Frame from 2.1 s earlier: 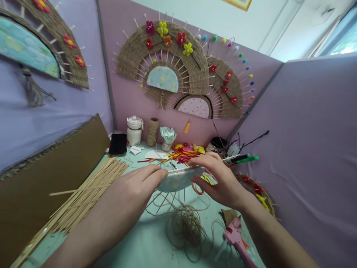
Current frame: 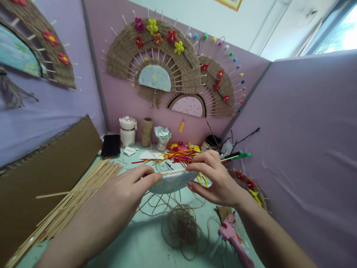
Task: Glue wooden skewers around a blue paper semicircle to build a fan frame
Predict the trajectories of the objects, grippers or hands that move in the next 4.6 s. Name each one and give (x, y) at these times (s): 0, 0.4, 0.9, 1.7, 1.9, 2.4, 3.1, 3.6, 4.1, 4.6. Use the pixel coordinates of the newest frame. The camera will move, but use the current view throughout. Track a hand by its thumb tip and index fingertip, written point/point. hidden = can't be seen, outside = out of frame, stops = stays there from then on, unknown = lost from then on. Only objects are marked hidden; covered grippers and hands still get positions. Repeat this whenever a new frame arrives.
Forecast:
blue paper semicircle with wooden skewers: (172, 181) (172, 180) (172, 181) (173, 180) (172, 181) (175, 180) (177, 179) (180, 180) (177, 178) (177, 179)
left hand: (144, 186)/(164, 180) (144, 185)/(163, 179) (143, 186)/(163, 179) (143, 186)/(163, 180) (142, 187)/(164, 180) (141, 187)/(164, 180) (152, 187)/(166, 180) (164, 186)/(168, 176) (157, 181)/(163, 174) (155, 182)/(161, 175)
right hand: (190, 180)/(187, 171) (194, 175)/(191, 166) (194, 165)/(190, 161) (199, 161)/(197, 155) (191, 166)/(189, 161) (191, 163)/(189, 156) (202, 165)/(198, 160) (205, 166)/(203, 162) (203, 170)/(199, 167) (204, 174)/(199, 164)

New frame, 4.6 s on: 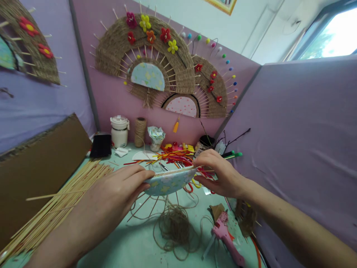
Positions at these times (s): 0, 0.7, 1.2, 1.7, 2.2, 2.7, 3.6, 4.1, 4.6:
blue paper semicircle with wooden skewers: (170, 181) (170, 182) (170, 182) (169, 182) (169, 182) (170, 182) (169, 182) (150, 155) (154, 152)
left hand: (146, 186)/(153, 178) (146, 187)/(154, 178) (147, 187)/(155, 180) (149, 186)/(155, 179) (149, 186)/(155, 178) (149, 186)/(155, 178) (145, 187)/(153, 177) (118, 169)/(125, 156) (122, 166)/(127, 153)
right hand: (197, 175)/(192, 165) (195, 174)/(191, 165) (190, 181)/(184, 169) (192, 180)/(182, 167) (198, 180)/(190, 169) (204, 174)/(202, 160) (218, 165)/(220, 159) (231, 156)/(229, 170) (195, 135)/(195, 134)

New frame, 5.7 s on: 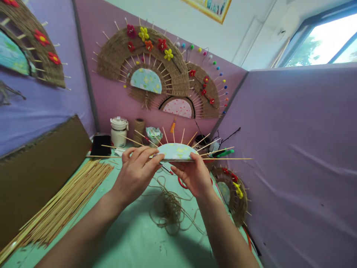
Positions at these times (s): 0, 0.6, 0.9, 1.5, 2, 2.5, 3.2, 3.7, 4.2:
blue paper semicircle with wooden skewers: (176, 153) (156, 151) (154, 153) (157, 153) (160, 154) (162, 154) (174, 144) (162, 147) (162, 146)
left hand: (159, 164)/(163, 155) (157, 162)/(148, 143) (161, 166)/(148, 144) (153, 162)/(148, 145) (145, 164)/(150, 146) (135, 169)/(150, 149) (159, 156)/(160, 155) (153, 153)/(156, 144) (144, 151)/(155, 142)
right hand: (188, 153)/(179, 150) (164, 154)/(169, 139) (163, 155)/(168, 144) (167, 154)/(169, 143) (172, 153)/(171, 143) (175, 154)/(175, 142) (186, 147)/(184, 143) (176, 151)/(172, 146) (175, 151)/(170, 144)

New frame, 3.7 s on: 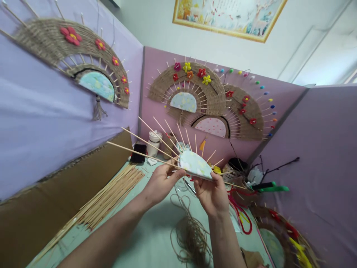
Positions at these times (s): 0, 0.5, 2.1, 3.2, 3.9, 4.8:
blue paper semicircle with wooden skewers: (194, 165) (194, 163) (176, 186) (175, 180) (178, 186) (173, 178)
left hand: (187, 169)/(188, 160) (179, 166)/(188, 158) (180, 169)/(184, 166) (180, 167)/(188, 172) (185, 175)/(193, 180) (178, 171)/(187, 168)
right hand: (209, 171)/(204, 165) (207, 171)/(202, 162) (189, 178)/(196, 162) (196, 172)/(192, 169) (199, 171)/(195, 172) (197, 172)/(194, 175)

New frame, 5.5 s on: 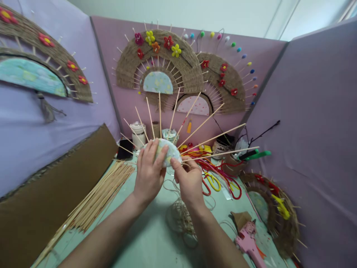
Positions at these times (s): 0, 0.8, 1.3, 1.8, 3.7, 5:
blue paper semicircle with wooden skewers: (166, 153) (162, 157) (169, 158) (164, 155) (158, 150) (165, 159)
pink hot glue gun: (247, 241) (247, 241) (247, 241) (247, 241) (268, 204) (204, 182)
left hand: (163, 164)/(169, 147) (156, 168)/(167, 152) (161, 171)/(174, 155) (160, 165)/(165, 152) (158, 158)/(154, 146) (162, 168)/(161, 162)
right hand: (173, 157)/(175, 160) (183, 159)/(182, 160) (182, 158)/(181, 160) (178, 165)/(177, 163) (261, 211)/(246, 207) (211, 187)/(188, 191)

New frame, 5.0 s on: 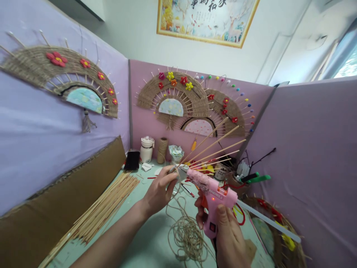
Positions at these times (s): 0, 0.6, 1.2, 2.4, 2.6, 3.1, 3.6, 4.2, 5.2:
right hand: (221, 199)/(198, 203) (220, 199)/(199, 204) (219, 199)/(200, 208) (221, 199)/(207, 212) (222, 200)/(207, 213) (224, 199)/(207, 211) (224, 200)/(211, 211) stops

